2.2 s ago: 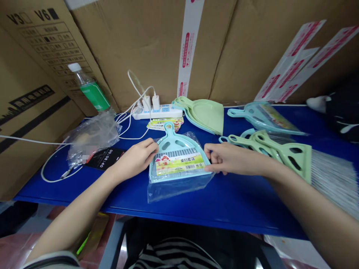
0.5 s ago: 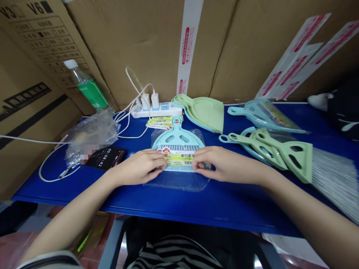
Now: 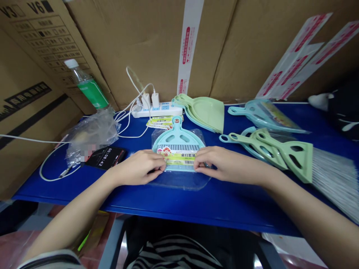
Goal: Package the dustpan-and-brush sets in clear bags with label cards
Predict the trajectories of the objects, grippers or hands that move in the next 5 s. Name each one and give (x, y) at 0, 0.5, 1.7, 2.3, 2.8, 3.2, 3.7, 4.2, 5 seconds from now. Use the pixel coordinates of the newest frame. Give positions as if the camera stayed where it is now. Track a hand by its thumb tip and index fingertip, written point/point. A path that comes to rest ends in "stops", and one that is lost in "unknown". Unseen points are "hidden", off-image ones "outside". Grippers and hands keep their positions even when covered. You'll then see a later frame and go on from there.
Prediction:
left hand: (161, 169)/(160, 176) (161, 169)/(162, 175) (161, 195)/(165, 178) (153, 176)/(160, 179) (162, 165)/(159, 172) (161, 167)/(158, 173) (162, 166)/(160, 171) (162, 166)/(162, 169) (163, 160)/(164, 160)
right hand: (197, 168)/(198, 177) (198, 169)/(197, 171) (201, 193)/(202, 174) (202, 168)/(207, 174) (202, 169)/(203, 173) (202, 168)/(205, 175) (198, 168)/(203, 174) (196, 165)/(201, 170) (197, 164)/(201, 169)

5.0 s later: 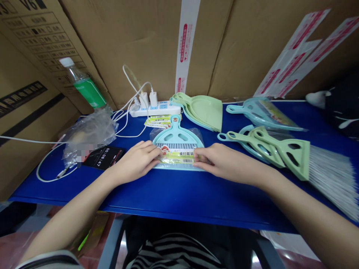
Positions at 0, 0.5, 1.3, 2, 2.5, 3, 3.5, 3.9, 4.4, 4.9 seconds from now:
left hand: (161, 160)/(162, 160) (163, 168)/(159, 168) (162, 166)/(160, 169) (164, 166)/(161, 172) (162, 160)/(159, 164) (157, 156)/(159, 157) (155, 155)/(157, 155) (151, 154)/(156, 155) (151, 154)/(156, 155) (149, 151)/(153, 151)
right hand: (195, 163)/(199, 168) (197, 166)/(198, 170) (195, 171)/(192, 175) (192, 165)/(192, 172) (193, 159)/(187, 158) (194, 157)/(185, 156) (196, 156)/(188, 154) (199, 156)/(188, 155) stops

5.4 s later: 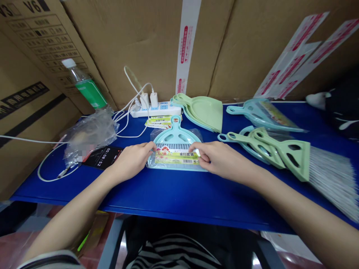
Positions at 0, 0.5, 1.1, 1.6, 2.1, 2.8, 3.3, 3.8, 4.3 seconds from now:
left hand: (149, 151)/(153, 151) (147, 152)/(152, 151) (153, 152)/(156, 153) (162, 164)/(176, 160) (157, 158)/(168, 158) (139, 153)/(154, 158) (151, 154)/(150, 158) (150, 157)/(150, 156) (149, 157)/(149, 155)
right hand: (202, 157)/(189, 155) (204, 156)/(190, 153) (199, 156)/(179, 160) (196, 156)/(175, 159) (199, 158)/(183, 162) (211, 156)/(200, 163) (204, 156)/(207, 163) (204, 157)/(200, 155) (207, 159)/(203, 156)

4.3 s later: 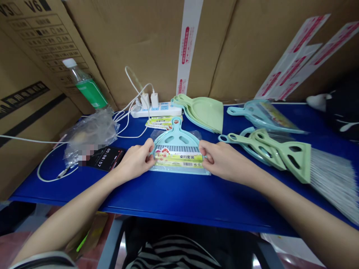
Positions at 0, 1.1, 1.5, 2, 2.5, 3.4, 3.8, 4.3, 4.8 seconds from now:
blue dustpan-and-brush set in clear bag: (178, 152) (178, 152) (178, 152) (178, 153) (178, 153) (177, 155) (177, 155) (178, 155) (184, 158)
left hand: (149, 158)/(150, 155) (159, 163)/(172, 161) (145, 157)/(157, 162) (149, 156)/(149, 163) (148, 157)/(151, 158) (148, 155)/(149, 156) (149, 150)/(146, 153) (149, 150)/(144, 157) (159, 164)/(153, 171)
right hand: (208, 160)/(204, 157) (192, 162)/(179, 166) (201, 160)/(188, 168) (205, 160)/(208, 166) (205, 158)/(199, 155) (205, 156)/(204, 159) (205, 146)/(207, 149) (202, 149)/(208, 155) (206, 142)/(208, 146)

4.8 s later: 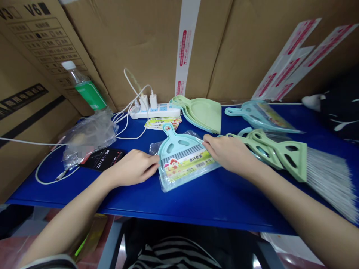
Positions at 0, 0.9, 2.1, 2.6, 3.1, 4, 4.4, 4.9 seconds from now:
blue dustpan-and-brush set in clear bag: (183, 158) (180, 151) hidden hidden hidden (266, 112) stops
green hand brush: (296, 157) (296, 157) (296, 157) (296, 157) (296, 157) (302, 156) (289, 151) (269, 144)
stack of green and blue brushes: (266, 151) (266, 151) (266, 151) (266, 151) (266, 151) (266, 151) (272, 149) (264, 143)
left hand: (159, 165)/(152, 172) (165, 171)/(160, 172) (167, 170)/(166, 169) (166, 170)/(164, 171) (166, 170)/(164, 171) (175, 169)/(182, 168) (201, 167)/(205, 161) (200, 168)/(204, 162)
right hand: (205, 142)/(206, 146) (205, 125)/(194, 128) unknown

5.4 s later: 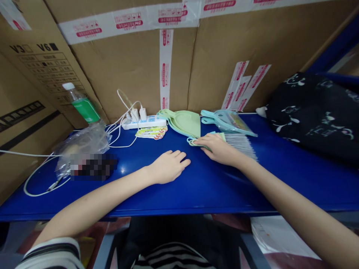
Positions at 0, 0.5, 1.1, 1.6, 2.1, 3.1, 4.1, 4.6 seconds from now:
green dustpan: (186, 122) (186, 120) (187, 120) (167, 154) (165, 169) (165, 174) (175, 174) (177, 175)
green hand brush: (224, 143) (216, 149) (220, 149) (216, 149) (183, 149) (162, 168) (162, 164) (162, 164)
stack of green and blue brushes: (223, 143) (215, 147) (217, 146) (206, 148) stops
left hand: (183, 168)/(186, 163) (181, 134)/(184, 134) (180, 127)/(181, 132) (164, 177)/(163, 180) (165, 189)/(167, 191) (139, 151)/(138, 155) (148, 158)/(152, 161) (148, 160)/(154, 162)
right hand: (201, 147)/(189, 147) (189, 148)/(181, 150) (194, 149)/(183, 151) (190, 146)/(183, 148) (169, 149)/(161, 150) (165, 169)/(159, 163) (170, 181)/(158, 160) (169, 180)/(158, 163)

